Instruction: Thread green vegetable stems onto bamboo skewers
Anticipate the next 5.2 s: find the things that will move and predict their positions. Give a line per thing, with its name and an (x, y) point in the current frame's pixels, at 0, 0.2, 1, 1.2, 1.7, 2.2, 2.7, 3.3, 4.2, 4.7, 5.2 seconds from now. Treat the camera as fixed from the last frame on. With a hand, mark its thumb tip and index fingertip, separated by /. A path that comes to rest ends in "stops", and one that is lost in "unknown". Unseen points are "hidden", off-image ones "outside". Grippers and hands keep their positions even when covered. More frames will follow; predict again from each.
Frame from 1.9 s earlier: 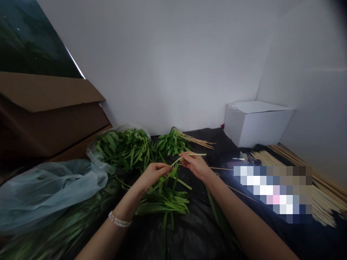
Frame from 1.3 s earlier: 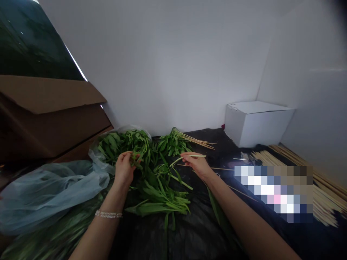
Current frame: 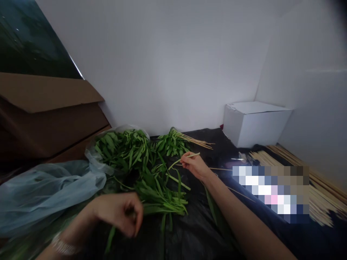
long leafy green stem: (178, 161) (176, 164) (170, 170) (168, 171) (169, 165) (174, 178) (162, 173) hidden hidden hidden hidden
short thick green stalk: (182, 184) (182, 184) (182, 184) (182, 184) (182, 184) (178, 183) (169, 186) hidden hidden hidden hidden
small handful of green stem trimmings: hidden hidden hidden hidden hidden hidden hidden (154, 159) (143, 156) (132, 176) (130, 153)
right hand: (180, 160)/(182, 160) (177, 163)/(179, 163) (173, 167)/(174, 166) (174, 166)/(175, 165) (176, 165)/(178, 164) (180, 182)/(178, 181) (166, 177)/(168, 175) (173, 175)/(172, 177) (178, 170)/(176, 172) (179, 171)/(177, 173) (178, 166)/(178, 168)

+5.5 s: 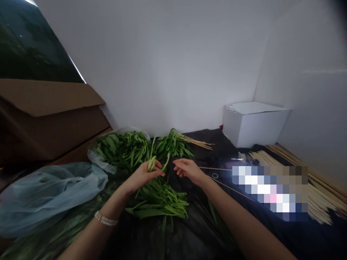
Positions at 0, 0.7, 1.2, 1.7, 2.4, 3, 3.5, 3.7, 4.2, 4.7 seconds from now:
small handful of green stem trimmings: (152, 163) (162, 166) (154, 158) (160, 168) (149, 164) (135, 155) (135, 173) (113, 216) hidden hidden
left hand: (164, 172)/(162, 168) (171, 173)/(170, 176) (162, 167)/(162, 169) (169, 168)/(171, 166) (154, 170)/(152, 172) (144, 161)/(142, 162) (144, 176)/(149, 181) (123, 194)/(125, 221) (115, 216)/(122, 210) (149, 155)/(142, 144)
right hand: (175, 163)/(174, 164) (173, 166)/(174, 168) (173, 167)/(175, 168) (171, 169)/(170, 172) (173, 168)/(173, 170) (173, 170)/(172, 172) stops

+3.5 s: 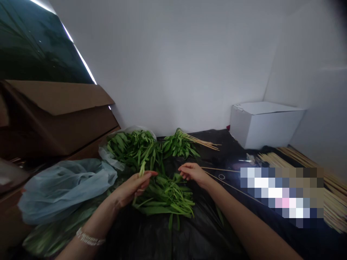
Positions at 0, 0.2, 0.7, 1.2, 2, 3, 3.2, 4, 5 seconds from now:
small handful of green stem trimmings: (143, 170) (122, 210) hidden hidden hidden hidden hidden hidden hidden
bunch of water spinach: hidden hidden (143, 149) (143, 143) (137, 136) (177, 154) (171, 170) stops
left hand: (152, 174)/(156, 178) (132, 190)/(134, 216) (124, 210)/(130, 205) (155, 154)/(148, 143) (126, 122)/(127, 118) (149, 170)/(160, 158) (149, 164)/(153, 158) (171, 168)/(172, 169) (156, 167)/(159, 163)
right hand: (179, 169)/(179, 170) (179, 168)/(179, 170) (178, 171)/(179, 172) (180, 169)/(180, 171) (180, 171)/(180, 173) (203, 151)/(202, 149) (197, 157)/(196, 155) (183, 164)/(181, 164) (193, 157)/(192, 156)

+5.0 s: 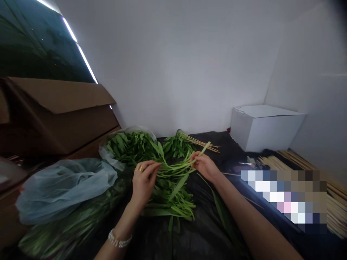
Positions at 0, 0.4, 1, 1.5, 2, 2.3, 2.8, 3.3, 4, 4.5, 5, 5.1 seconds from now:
leafy water spinach stem: (183, 164) (182, 165) (180, 166) (178, 167) (176, 168) (183, 162) (179, 165) (182, 165) (194, 157) (206, 154) (201, 157) (197, 157)
leafy water spinach stem: hidden hidden hidden hidden hidden hidden hidden hidden hidden (173, 170) (178, 155) (178, 154)
left hand: (158, 167)/(161, 164) (165, 171)/(169, 168) (161, 170)/(160, 170) (163, 173)/(167, 169) (160, 171)/(163, 171) (144, 160)/(146, 160) (164, 160)/(161, 151) (172, 171)/(174, 170) (153, 157)/(153, 161) (172, 175)/(170, 174) (167, 159)/(167, 158) (170, 160)/(169, 158)
right hand: (195, 158)/(194, 157) (191, 161)/(190, 161) (191, 166)/(188, 165) (190, 167)/(187, 166) (184, 167)/(182, 166) (187, 162)/(185, 162) (186, 164)/(185, 162) (186, 162)/(184, 162) (195, 152)/(194, 156) (203, 153)/(202, 153) (194, 157)/(194, 158) (190, 160)/(188, 161)

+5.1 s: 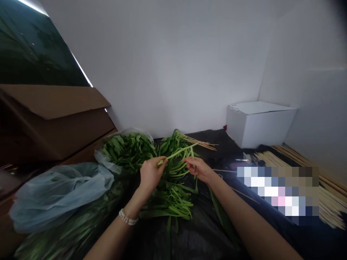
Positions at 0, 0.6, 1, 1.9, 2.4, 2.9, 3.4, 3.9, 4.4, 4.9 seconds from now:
leafy water spinach stem: (175, 154) (175, 171) (179, 165) (180, 164) (179, 164) (177, 163) (182, 161) (179, 165) (179, 160) (178, 163)
left hand: (166, 161)/(166, 159) (172, 178)/(174, 175) (131, 167)/(137, 166) (166, 172)/(168, 169) (169, 171)/(168, 172) (163, 170)/(165, 167) (139, 160)/(141, 161) (171, 169)/(170, 162) (165, 168)/(168, 164) (152, 162)/(156, 163)
right hand: (186, 160)/(184, 161) (177, 167)/(181, 172) (190, 154)/(189, 154) (190, 153)/(192, 156) (187, 155)/(189, 159) (185, 158)/(187, 164) (187, 160)/(187, 160) (183, 163)/(181, 163) (189, 154)/(189, 158) (186, 157)/(188, 161)

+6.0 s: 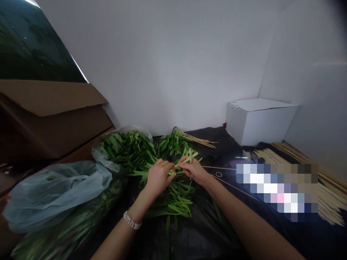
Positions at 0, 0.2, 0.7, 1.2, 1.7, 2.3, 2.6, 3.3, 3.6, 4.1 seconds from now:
leafy water spinach stem: (178, 165) (178, 166) (201, 155) (202, 155) (203, 153) hidden hidden hidden hidden hidden
leafy water spinach stem: hidden hidden hidden hidden (180, 162) (183, 156) (185, 158) (182, 157) stops
left hand: (172, 169)/(175, 167) (172, 168)/(173, 170) (134, 154)/(138, 154) (192, 221)/(193, 189) (178, 169)/(178, 169) (177, 159)/(178, 157) (168, 169)/(168, 155) (163, 166)/(163, 166) (166, 171)/(168, 170) (159, 165)/(161, 166)
right hand: (179, 164)/(181, 164) (177, 165)/(178, 166) (194, 151)/(194, 155) (196, 150)/(194, 154) (197, 151)/(196, 152) (188, 152)/(189, 157) (192, 152)/(194, 154) (189, 153)/(187, 151) (187, 154)/(185, 153) (185, 155)/(185, 159)

